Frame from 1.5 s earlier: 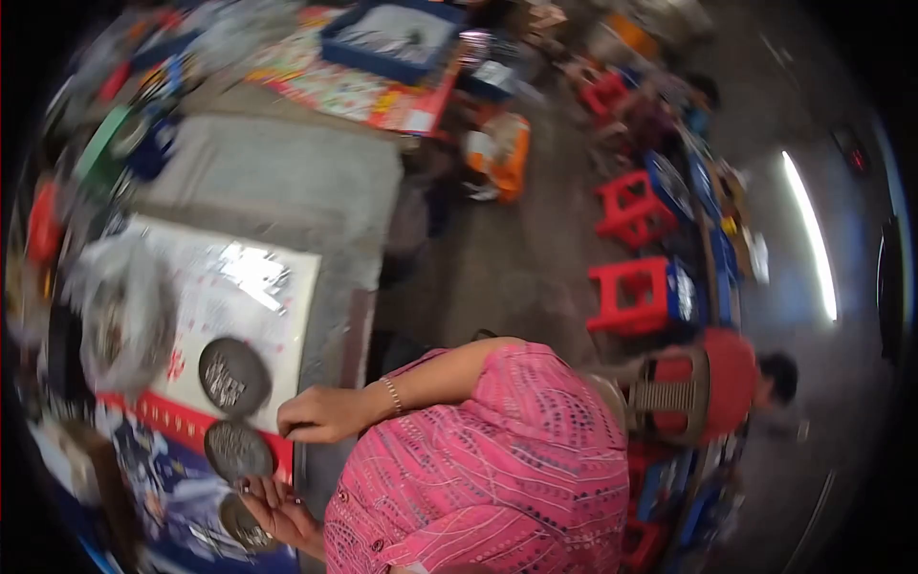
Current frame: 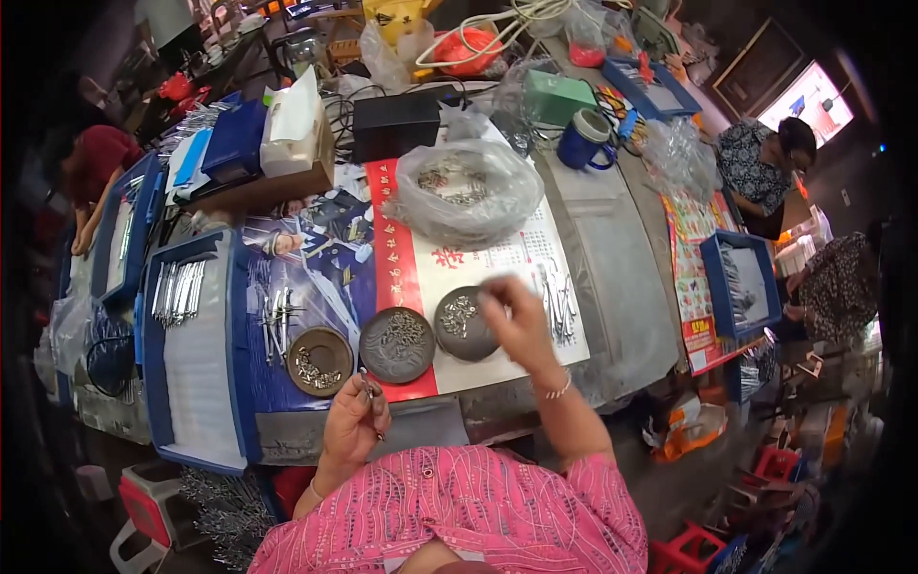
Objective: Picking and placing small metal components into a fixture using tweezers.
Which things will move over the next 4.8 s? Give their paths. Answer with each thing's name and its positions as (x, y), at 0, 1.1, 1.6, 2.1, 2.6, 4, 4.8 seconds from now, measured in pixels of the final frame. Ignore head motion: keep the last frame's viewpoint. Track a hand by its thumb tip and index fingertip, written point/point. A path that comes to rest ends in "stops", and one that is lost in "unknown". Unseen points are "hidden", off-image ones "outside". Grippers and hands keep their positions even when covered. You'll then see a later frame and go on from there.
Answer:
silver metal compass leg: (372, 406) (364, 395) (369, 411) (374, 408) (394, 422) hidden (375, 403)
thin threaded rod with thumbwheel: hidden (447, 224) (380, 403) (385, 404) (403, 423) hidden (377, 420)
left hand: (361, 393)/(369, 392) (354, 381)/(363, 378) (351, 398)/(364, 391) (361, 399)/(371, 393) (384, 424)/(384, 418) (382, 375)/(387, 376) (351, 394)/(356, 395)
right hand: (483, 303)/(483, 295) (451, 230)/(455, 222) (394, 418)/(393, 400) (395, 418)/(395, 401) (413, 440)/(416, 425) (416, 383)/(420, 378) (384, 405)/(381, 399)

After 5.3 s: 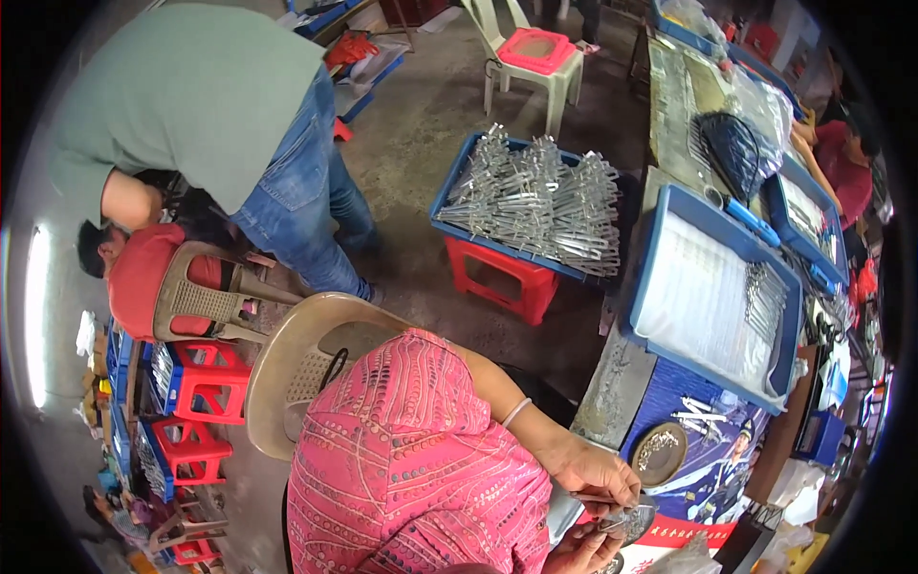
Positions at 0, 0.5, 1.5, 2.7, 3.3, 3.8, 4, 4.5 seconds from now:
silver metal compass leg: (610, 524) (612, 498) (614, 517) (626, 502) (621, 499) (619, 507) (617, 498) (603, 508)
thin threaded rod with thumbwheel: (597, 504) (599, 516) (612, 530) (600, 523) (621, 522) (614, 518) (609, 519) (596, 521)
left hand: (631, 507)/(630, 508) (621, 492)/(628, 497) (624, 514)/(619, 516) (637, 497)/(627, 503) (632, 494)/(624, 499) (626, 504)/(624, 501) (617, 505)/(616, 499) (604, 509)/(608, 502)
right hand: (604, 531)/(617, 518) (586, 526)/(596, 525) (602, 537)/(605, 539) (590, 529)/(593, 528) (608, 526)/(619, 527) (601, 522)/(609, 524) (600, 525)/(600, 523) (582, 532)/(585, 528)

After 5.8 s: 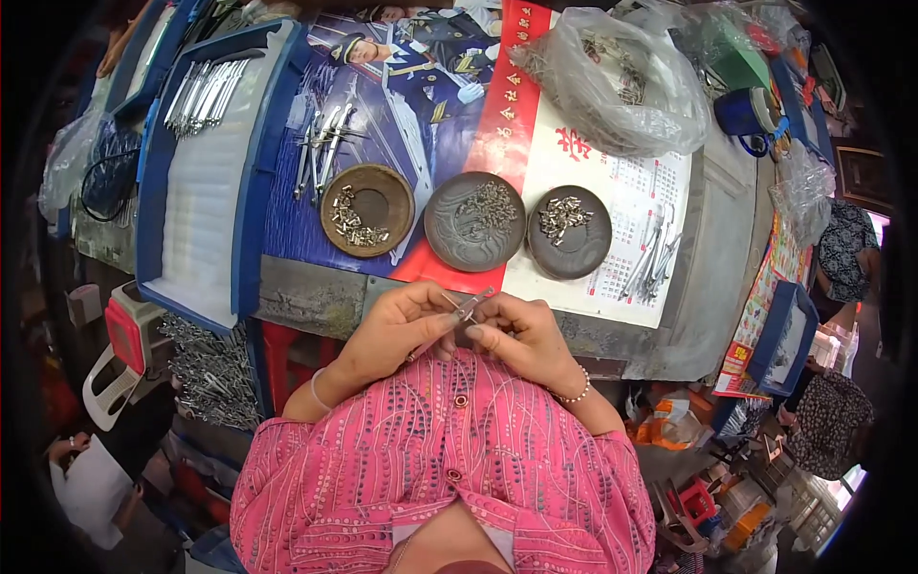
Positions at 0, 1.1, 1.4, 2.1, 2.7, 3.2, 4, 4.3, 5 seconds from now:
silver metal compass leg: (462, 316) (406, 253) (333, 187) (328, 137) (323, 141) stops
thin threaded rod with thumbwheel: (455, 304) (417, 246) (346, 173) (334, 130) stops
small metal pivot pin: hidden hidden hidden hidden hidden hidden hidden (441, 253) (515, 284)
left hand: (451, 319)/(459, 312) (409, 261)/(416, 244) (331, 183)/(329, 159) (313, 132)/(307, 113) (314, 151)/(303, 123) (348, 241)/(348, 229) (353, 238)/(349, 223) (351, 241)/(350, 227) (463, 255)/(464, 241)
right hand: (473, 329)/(477, 323) (464, 308)/(466, 299) (467, 306)/(471, 295) (511, 313)/(513, 305) (495, 275)/(498, 266) (394, 234)/(393, 228) (380, 216)/(382, 205) (445, 256)/(449, 251) (522, 283)/(518, 288)

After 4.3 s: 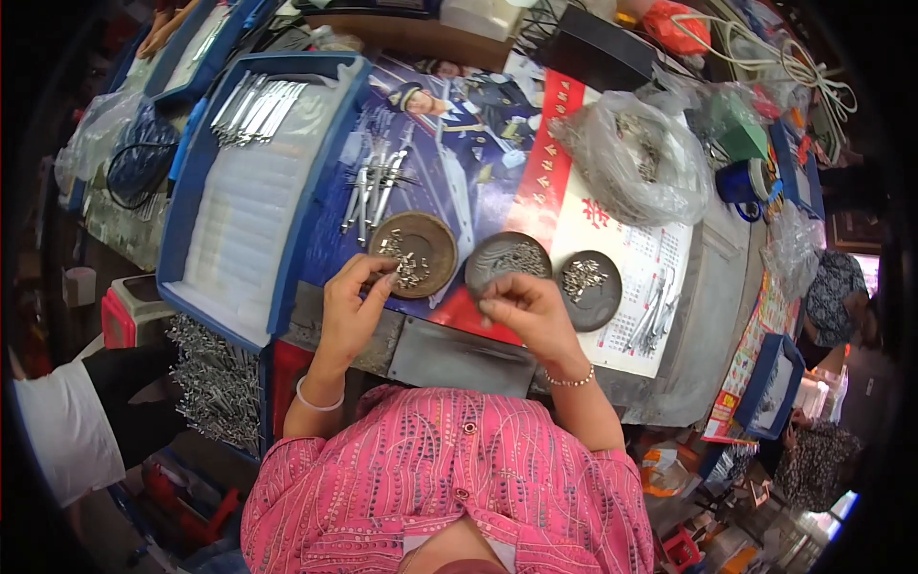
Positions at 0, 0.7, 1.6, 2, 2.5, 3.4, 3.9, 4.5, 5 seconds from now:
small metal pivot pin: (480, 301) (540, 333) (528, 336) (521, 334) (529, 331) (532, 341) (520, 354) (491, 341) (480, 339)
silver metal compass leg: hidden hidden hidden hidden hidden hidden hidden (270, 151) (467, 348)
left hand: (395, 281)/(396, 267) (496, 304)/(498, 292) (524, 319)/(513, 318) (516, 337)/(512, 330) (520, 340)/(520, 329) (358, 205)/(359, 191) (301, 109)/(292, 109) (273, 128)/(280, 122) (458, 332)/(471, 332)
right hand: (485, 304)/(487, 300) (547, 332)/(542, 337) (529, 346)/(533, 338) (528, 344)/(528, 340) (529, 336)/(521, 336) (539, 334)/(534, 336) (525, 348)/(526, 350) (495, 343)/(497, 342) (484, 348)/(492, 340)

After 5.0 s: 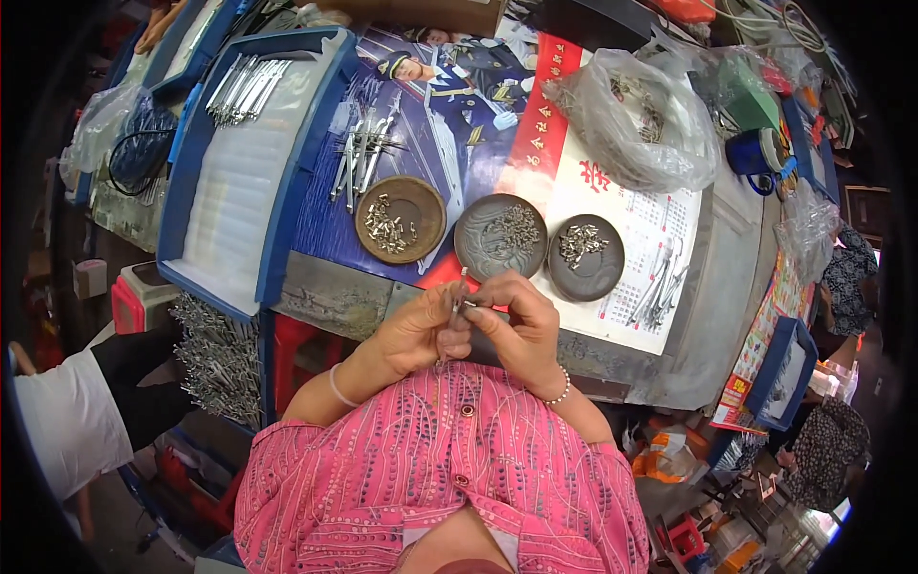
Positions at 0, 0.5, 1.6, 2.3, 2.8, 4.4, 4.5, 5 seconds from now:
silver metal compass leg: (453, 313) (466, 312) (438, 300) (449, 278) (453, 290) (480, 318) stops
thin threaded rod with thumbwheel: hidden hidden hidden (544, 280) (481, 309) (472, 312) (477, 326) (477, 312)
left hand: (444, 295)/(459, 296) (457, 300)/(473, 302) (433, 282)/(442, 284) (443, 260)/(455, 263) (442, 270)/(455, 270) (472, 316)/(470, 310) (467, 326)/(472, 316) (475, 325)/(481, 319)
right hand: (472, 314)/(480, 305) (475, 314)/(484, 309) (646, 138)/(642, 136) (560, 273)/(562, 267) (496, 325)/(491, 295) (484, 334)/(488, 321) (487, 338)/(495, 323) (487, 328)/(485, 329)

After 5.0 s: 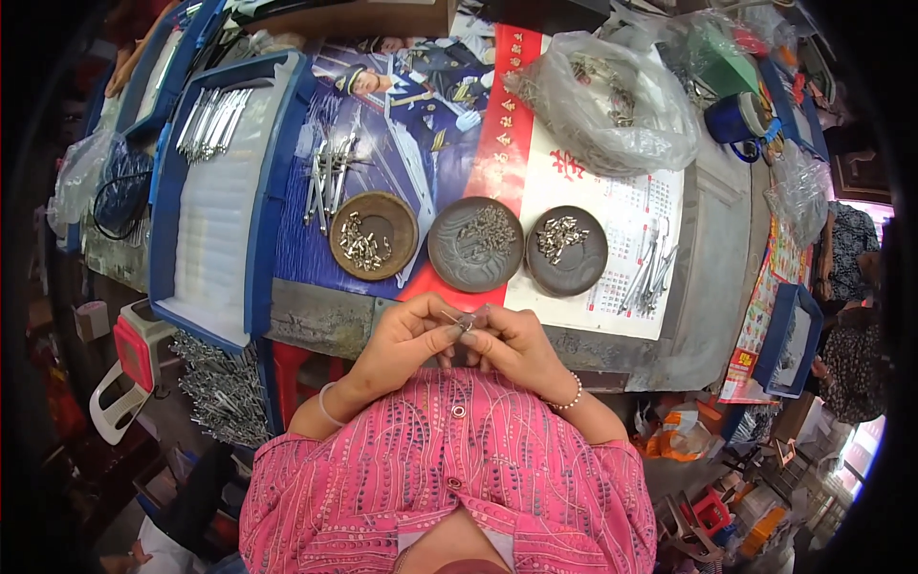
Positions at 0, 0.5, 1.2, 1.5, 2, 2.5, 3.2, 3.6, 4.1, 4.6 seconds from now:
silver metal compass leg: (468, 324) (394, 187) (411, 139) (417, 155) stops
thin threaded rod with thumbwheel: (456, 320) (393, 161) (419, 139) (433, 142) stops
slim silver metal compass leg: hidden hidden (645, 250) (628, 254) (625, 268) stops
small metal pivot pin: hidden hidden hidden hidden hidden (565, 296) (543, 307) (524, 304) (494, 300) (495, 304)
tiny metal spring washer: hidden hidden hidden hidden hidden hidden hidden (487, 277) (487, 298) (491, 303)
left hand: (455, 334)/(461, 327) (402, 174)/(400, 154) (414, 146)/(403, 124) (410, 185)/(398, 153) (439, 302)/(438, 280) (452, 279)/(453, 269) (495, 257)/(496, 251) (478, 277)/(484, 270) (478, 302)/(479, 290) (485, 310)/(484, 298)
right hand: (468, 335)/(468, 336) (556, 320)/(557, 315) (626, 282)/(635, 279) (604, 280)/(614, 277) (558, 265)/(570, 260) (570, 303)/(572, 289) (546, 318)/(550, 306) (522, 315)/(530, 305) (488, 314)/(503, 303) (496, 310)/(491, 308)

